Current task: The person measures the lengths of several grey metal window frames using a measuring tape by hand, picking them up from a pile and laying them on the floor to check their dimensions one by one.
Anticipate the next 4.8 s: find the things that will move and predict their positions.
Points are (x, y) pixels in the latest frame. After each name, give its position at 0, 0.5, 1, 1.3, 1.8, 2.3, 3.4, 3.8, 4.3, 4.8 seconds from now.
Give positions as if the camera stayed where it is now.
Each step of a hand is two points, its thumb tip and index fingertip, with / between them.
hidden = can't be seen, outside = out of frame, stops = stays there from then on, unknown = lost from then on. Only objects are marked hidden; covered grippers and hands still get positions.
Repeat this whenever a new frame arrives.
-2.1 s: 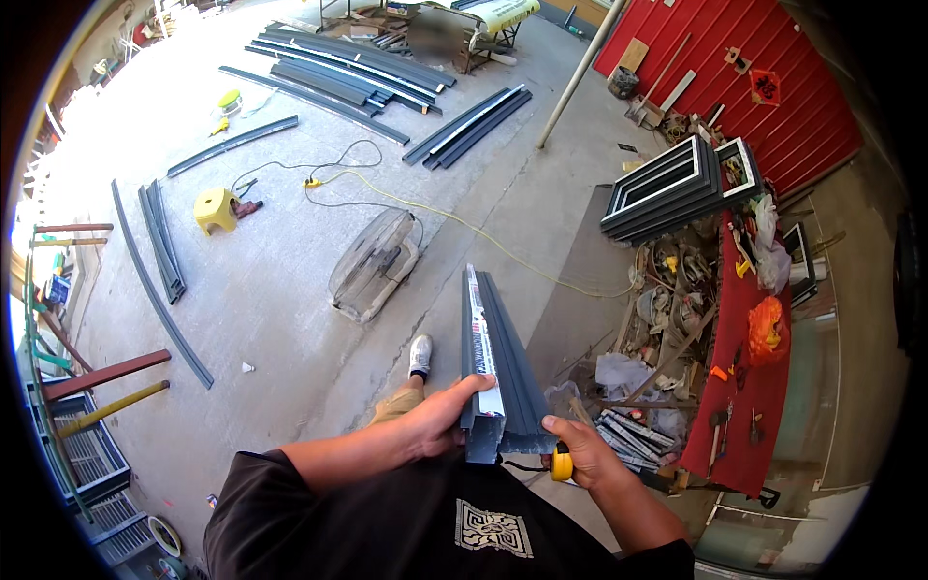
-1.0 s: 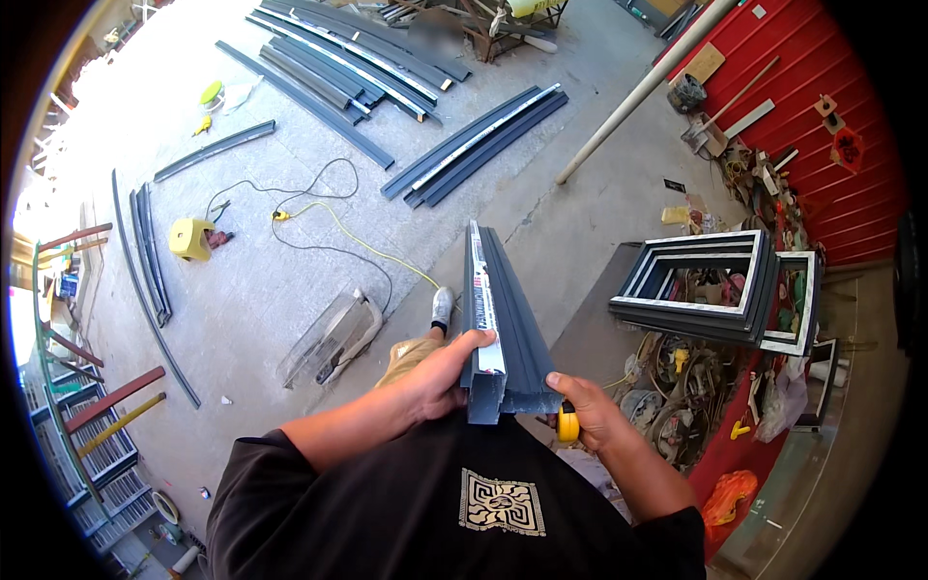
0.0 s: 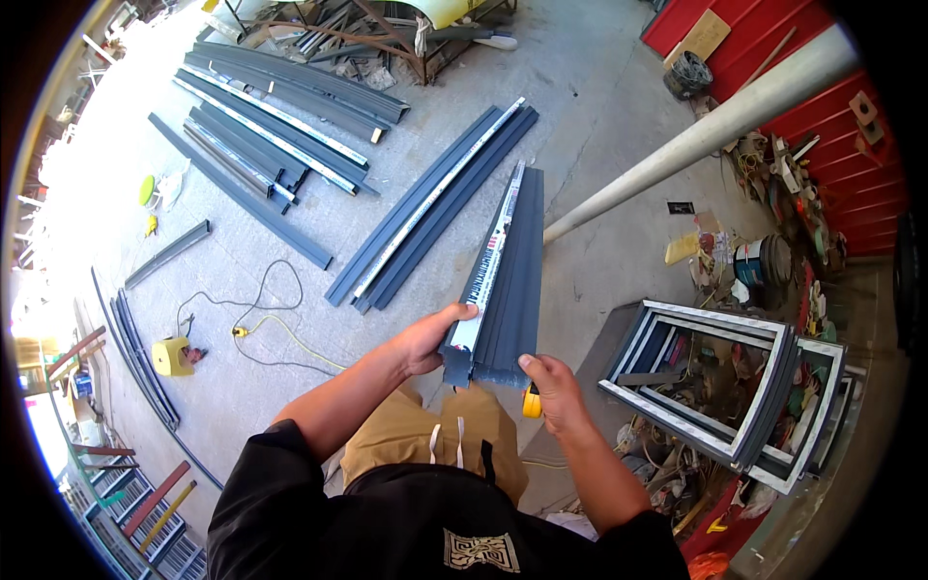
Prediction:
bundle of grey metal frame profiles: (505, 264) (485, 206) (467, 241) (471, 232) (471, 232) (471, 232) hidden hidden hidden hidden
yellow tape measure: (532, 403) (478, 301) (442, 329) (437, 343) (519, 418) (600, 375) (391, 511) outside hidden hidden
left hand: (473, 306)/(487, 314) (449, 255)/(457, 248) (428, 291)/(428, 277) (421, 323)/(423, 312) (340, 380)/(340, 373) (414, 489)/(408, 486) (518, 562)/(513, 557) outside outside outside
right hand: (524, 355)/(521, 370) (468, 285)/(474, 291) (433, 312)/(439, 315) (433, 327)/(437, 330) (509, 390)/(514, 395) (583, 352)/(586, 352) (388, 525)/(390, 509) outside outside outside

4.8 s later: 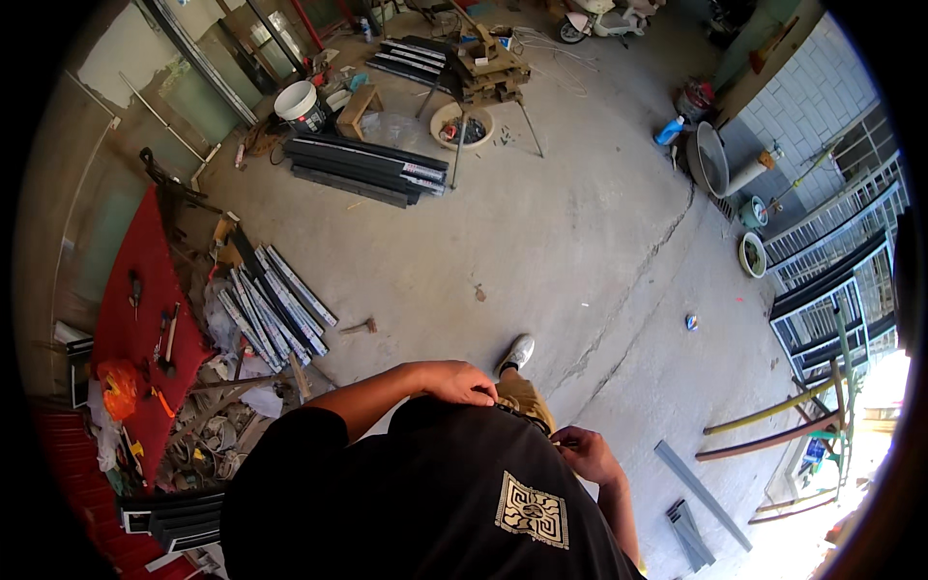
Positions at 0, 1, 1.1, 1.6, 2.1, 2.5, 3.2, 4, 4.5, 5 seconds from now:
yellow tape measure: hidden (721, 142) (730, 137) (689, 75) hidden hidden hidden hidden outside (522, 13)
left hand: (495, 398)/(498, 395) (622, 62)/(620, 63) (595, 45)/(594, 46) (607, 43)/(613, 50) (580, 56)/(580, 59) (612, 32)/(616, 43) (598, 31)/(604, 41) (573, 16)/(580, 24) (540, 21)/(544, 23) (500, 15)/(505, 20)
right hand: (563, 438)/(562, 433) (711, 155)/(702, 166) (717, 158)/(710, 168) (676, 78)/(677, 85) unknown

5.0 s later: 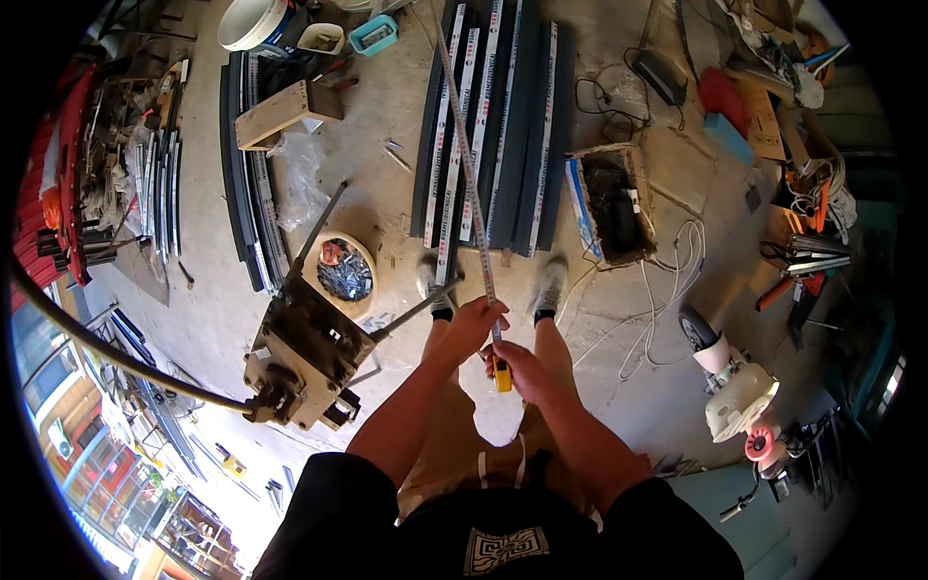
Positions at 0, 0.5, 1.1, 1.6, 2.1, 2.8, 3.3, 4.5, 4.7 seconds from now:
yellow tape measure: (502, 374) (493, 367) (512, 323) (523, 317) (499, 277) (459, 276) (442, 271) stops
grey metal profile with white printed film: (458, 145) (458, 145) (449, 162) (467, 136) (469, 134) (468, 153) (467, 179) (461, 184) (463, 176)
left hand: (502, 303)/(504, 310) (443, 251)/(452, 254) (437, 264)/(430, 273) (434, 241)/(440, 243) (435, 234)/(439, 235) (430, 232)/(434, 231) (425, 232)/(430, 230) stops
right hand: (499, 340)/(488, 351) (487, 342)/(481, 352) (514, 300)/(508, 309) (522, 295)/(515, 303) (500, 253)/(492, 262) (462, 252)/(454, 263) (445, 244)/(435, 257) stops

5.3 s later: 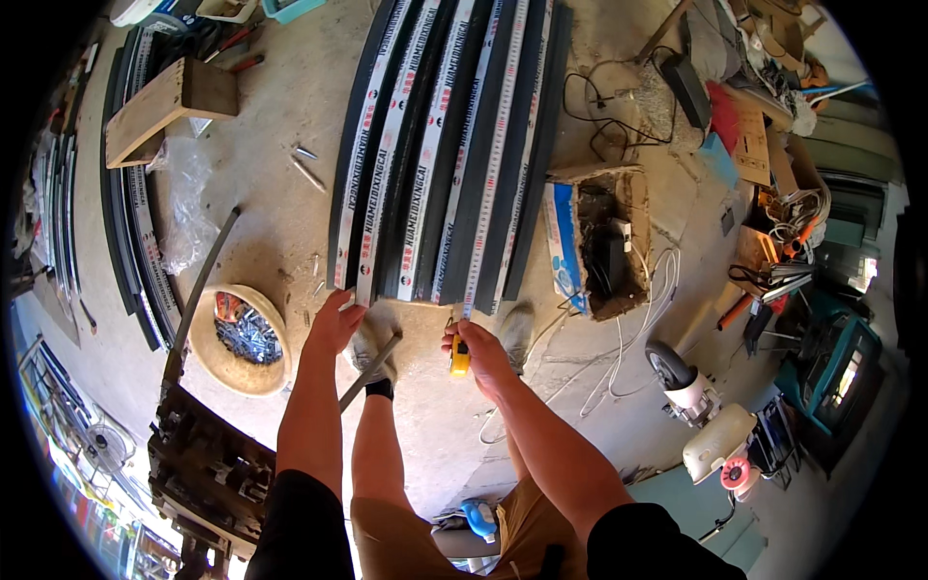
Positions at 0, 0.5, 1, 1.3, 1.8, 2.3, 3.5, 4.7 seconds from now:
yellow tape measure: (460, 355) (484, 370) (492, 365) (486, 379) (480, 346) (477, 338) (499, 373) (539, 424)
grey metal profile with white printed film: (394, 123) (403, 132) (405, 139) (403, 145) (396, 178) (393, 178) (411, 102) (411, 102)
left hand: (348, 293)/(352, 285) (362, 288)/(364, 284) (363, 289)/(365, 284) (360, 291)/(362, 288) (356, 280)/(357, 277) (353, 275)/(361, 273) (378, 354)/(384, 347) (435, 534)/(424, 518)
right hand: (463, 321)/(449, 330) (491, 336)/(476, 345) (498, 333)/(485, 341) (491, 344)/(480, 352) (488, 316)/(477, 327) (484, 308)/(474, 323) (502, 341)/(489, 353) (546, 386)/(533, 403)

